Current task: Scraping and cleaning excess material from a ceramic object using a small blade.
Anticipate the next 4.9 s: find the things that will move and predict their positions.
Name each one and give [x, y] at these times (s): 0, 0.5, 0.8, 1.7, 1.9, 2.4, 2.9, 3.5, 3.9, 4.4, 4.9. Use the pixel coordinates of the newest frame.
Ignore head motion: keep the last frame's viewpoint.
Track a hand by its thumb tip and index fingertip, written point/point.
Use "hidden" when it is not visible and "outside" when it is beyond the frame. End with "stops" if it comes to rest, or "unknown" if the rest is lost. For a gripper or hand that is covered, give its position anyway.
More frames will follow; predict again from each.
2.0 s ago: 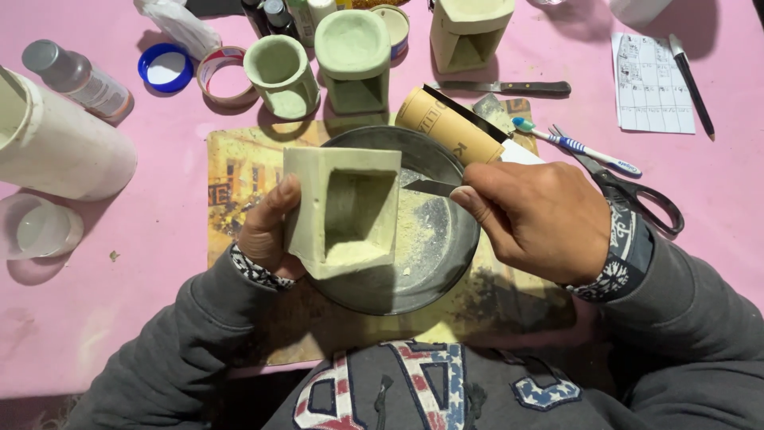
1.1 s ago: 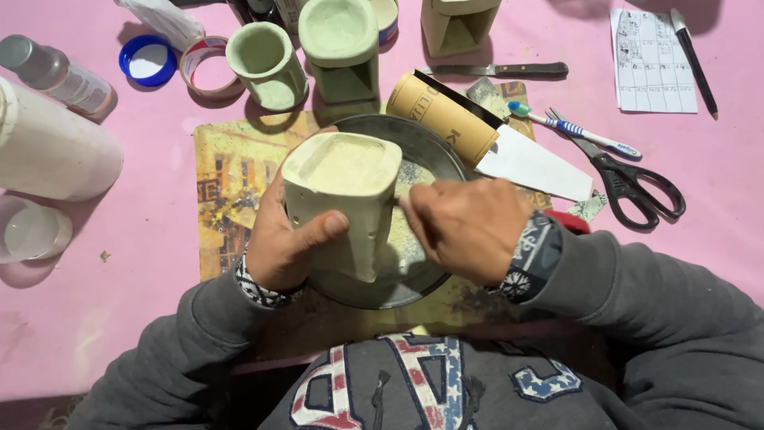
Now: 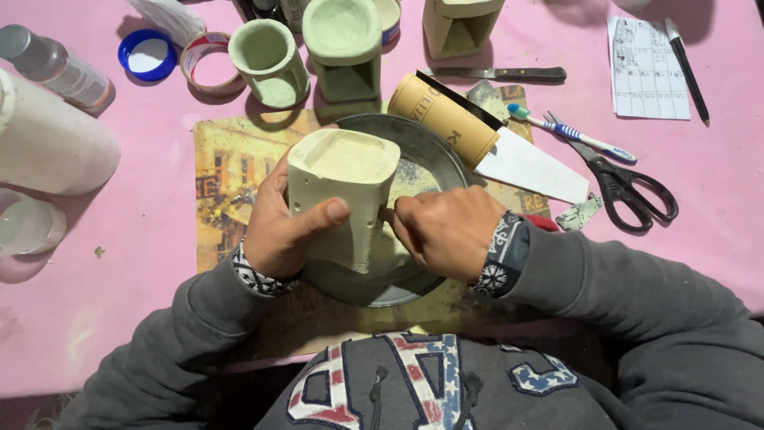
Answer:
red-handled utility knife: [384, 213] [399, 197] [394, 201] [391, 202] [392, 191] [390, 199] [389, 205] [379, 212] [383, 196] [380, 210] [390, 188]
left hand: [340, 205]/[334, 136] [345, 213]/[338, 139] [346, 215]/[338, 137] [341, 208]/[336, 134] [339, 206]/[334, 132] [335, 206]/[338, 138] [335, 209]/[336, 140] [324, 201]/[330, 134] [322, 200]/[331, 137] [322, 195]/[328, 135] [327, 204]/[325, 132]
right hand: [397, 224]/[413, 222] [403, 207]/[419, 207] [400, 209]/[414, 207] [399, 214]/[409, 218] [398, 199]/[416, 200] [396, 206]/[420, 211] [395, 212]/[416, 216] [391, 218]/[417, 221] [393, 204]/[420, 212] [392, 217]/[420, 224] [396, 194]/[422, 202]

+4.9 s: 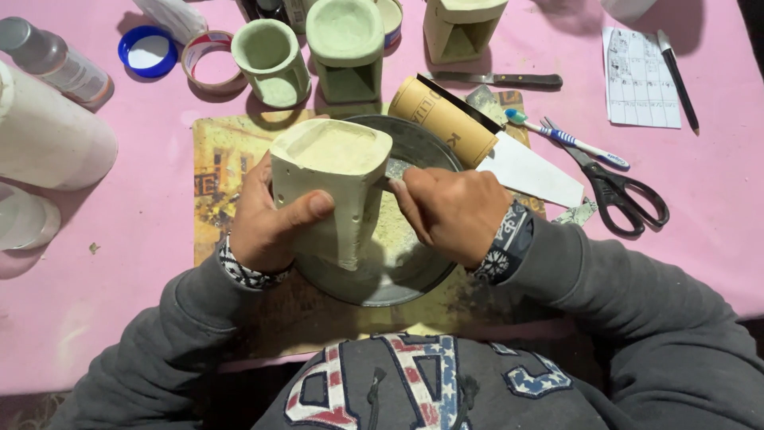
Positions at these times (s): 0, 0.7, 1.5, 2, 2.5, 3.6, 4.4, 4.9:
red-handled utility knife: [387, 184] [382, 209] [385, 206] [383, 205] [375, 208] [378, 197] [390, 188] [381, 210]
left hand: [324, 199]/[322, 128] [334, 201]/[326, 127] [343, 207]/[332, 126] [336, 207]/[326, 124] [322, 195]/[323, 128] [322, 194]/[324, 130] [335, 207]/[331, 135] [339, 206]/[329, 129]
right hand: [393, 190]/[418, 198] [395, 219]/[416, 221] [409, 224]/[411, 227] [402, 217]/[413, 219] [385, 216]/[413, 224] [388, 205]/[415, 213] [391, 193]/[417, 198] [403, 223]/[409, 225]

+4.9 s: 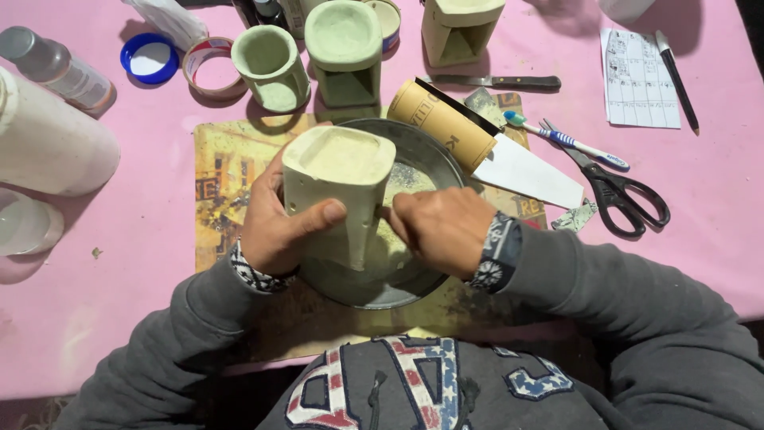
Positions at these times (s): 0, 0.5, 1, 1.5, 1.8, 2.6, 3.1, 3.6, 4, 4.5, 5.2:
pale square ceramic burner: [338, 196] [331, 192] [307, 200] [322, 202] [337, 201] [345, 196] [344, 194] [346, 199] [343, 194] [338, 192] [344, 198]
red-handled utility knife: [381, 211] [448, 156] [454, 158] [438, 180] [407, 204] [394, 210] stops
left hand: [338, 207]/[328, 130] [270, 171]/[325, 154] [246, 193]/[304, 149] [260, 184]/[350, 141] [312, 205]/[349, 145] [368, 236]/[332, 133] [366, 232]/[330, 132] [365, 234]/[334, 138] [365, 234]/[331, 136] [358, 227]/[325, 131] [363, 230]/[334, 139]
right hand: [402, 224]/[409, 226] [453, 175]/[447, 186] [473, 192]/[479, 174] [458, 201]/[472, 197] [420, 216]/[456, 216] [398, 218]/[421, 212] [396, 221]/[418, 213] [394, 220]/[411, 209] [389, 225]/[410, 219] [398, 217]/[412, 216] [392, 218]/[413, 210]

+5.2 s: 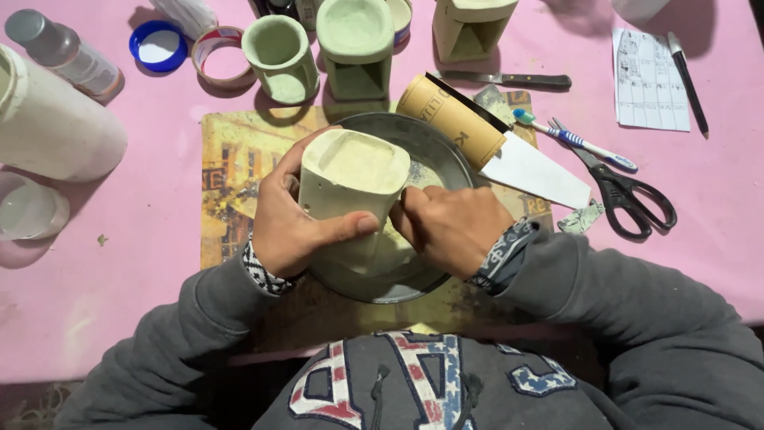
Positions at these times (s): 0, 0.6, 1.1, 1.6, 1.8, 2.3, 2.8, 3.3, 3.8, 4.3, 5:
pale square ceramic burner: [352, 193] [349, 191] [349, 190] [355, 196] [350, 191] [350, 190] [349, 189] [351, 190] [332, 190] [376, 164] [331, 177]
red-handled utility knife: [399, 204] [394, 211] [394, 208] [403, 203] [393, 209] [398, 206] [405, 188] [404, 191] [417, 195] [440, 203] [432, 215]
left hand: [370, 226]/[342, 134] [369, 223]/[336, 127] [367, 220]/[337, 126] [375, 225]/[344, 132] [370, 225]/[337, 128] [369, 233]/[337, 127] [367, 226]/[334, 125] [371, 230]/[337, 126] [310, 201]/[332, 134] [394, 231]/[354, 84] [316, 201]/[332, 113]
right hand: [399, 214]/[420, 207] [398, 223]/[417, 218] [397, 221]/[418, 217] [404, 209]/[418, 197] [394, 221]/[416, 216] [402, 222]/[421, 213] [406, 199]/[428, 197] [403, 206]/[420, 197] [431, 211]/[472, 221] [446, 220]/[477, 213] [436, 240]/[449, 222]

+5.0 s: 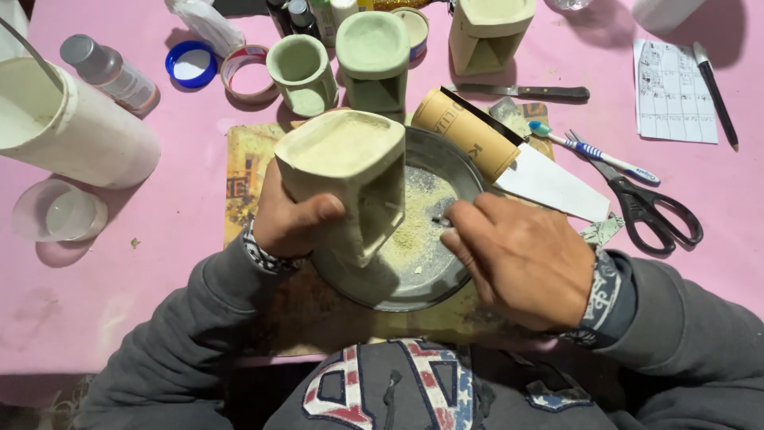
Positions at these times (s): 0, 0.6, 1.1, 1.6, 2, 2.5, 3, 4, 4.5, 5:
pale square ceramic burner: [345, 182] [358, 178] [360, 180] [365, 186] [361, 181] [359, 182] [363, 185] [364, 181] [357, 173] [354, 174]
red-handled utility knife: [443, 220] [413, 234] [412, 232] [405, 224] [409, 238] [403, 221] [422, 246] [431, 250] [416, 244] [418, 241]
left hand: [329, 204]/[348, 121] [378, 238]/[346, 118] [384, 231]/[346, 116] [382, 225]/[351, 120] [379, 221]/[348, 118] [380, 222]/[351, 120] [356, 219]/[364, 130] [339, 225]/[375, 112] [333, 223]/[370, 107] [331, 210]/[362, 104]
right hand: [447, 245]/[460, 227] [446, 267]/[435, 226] [444, 270]/[428, 224] [435, 261]/[430, 228] [446, 273]/[427, 230] [437, 260]/[427, 224] [457, 277]/[439, 238] [450, 276]/[470, 251] [433, 265]/[448, 235] [429, 264]/[443, 232]

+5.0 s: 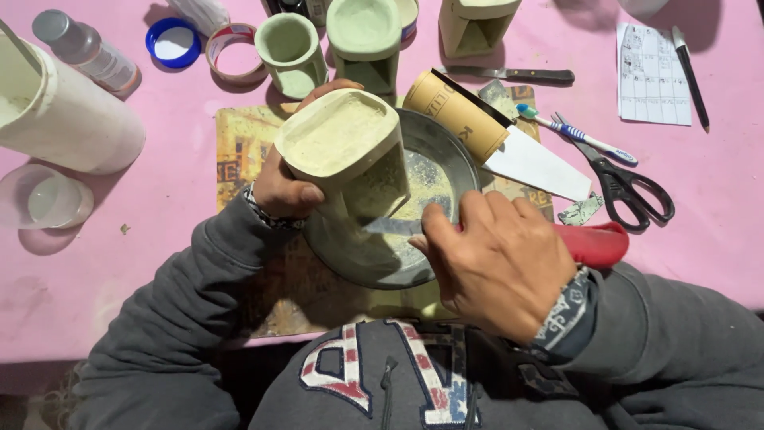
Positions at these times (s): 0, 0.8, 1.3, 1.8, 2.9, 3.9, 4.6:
pale square ceramic burner: [343, 158] [344, 156] [347, 156] [352, 160] stops
red-handled utility knife: [409, 227] [403, 231] [396, 222] [400, 232] [539, 244] [533, 234] [537, 251]
left hand: [320, 195]/[350, 84] [331, 203]/[351, 84] [338, 205]/[352, 87] [346, 211]/[361, 95] [355, 213]/[362, 97] [355, 206]/[358, 93] [356, 204]/[355, 91]
right hand: [421, 251]/[435, 218] [425, 259]/[440, 240] [423, 241]/[433, 216] [430, 256]/[437, 230] [428, 241]/[433, 212] [426, 217]/[429, 191] [426, 227]/[433, 205]

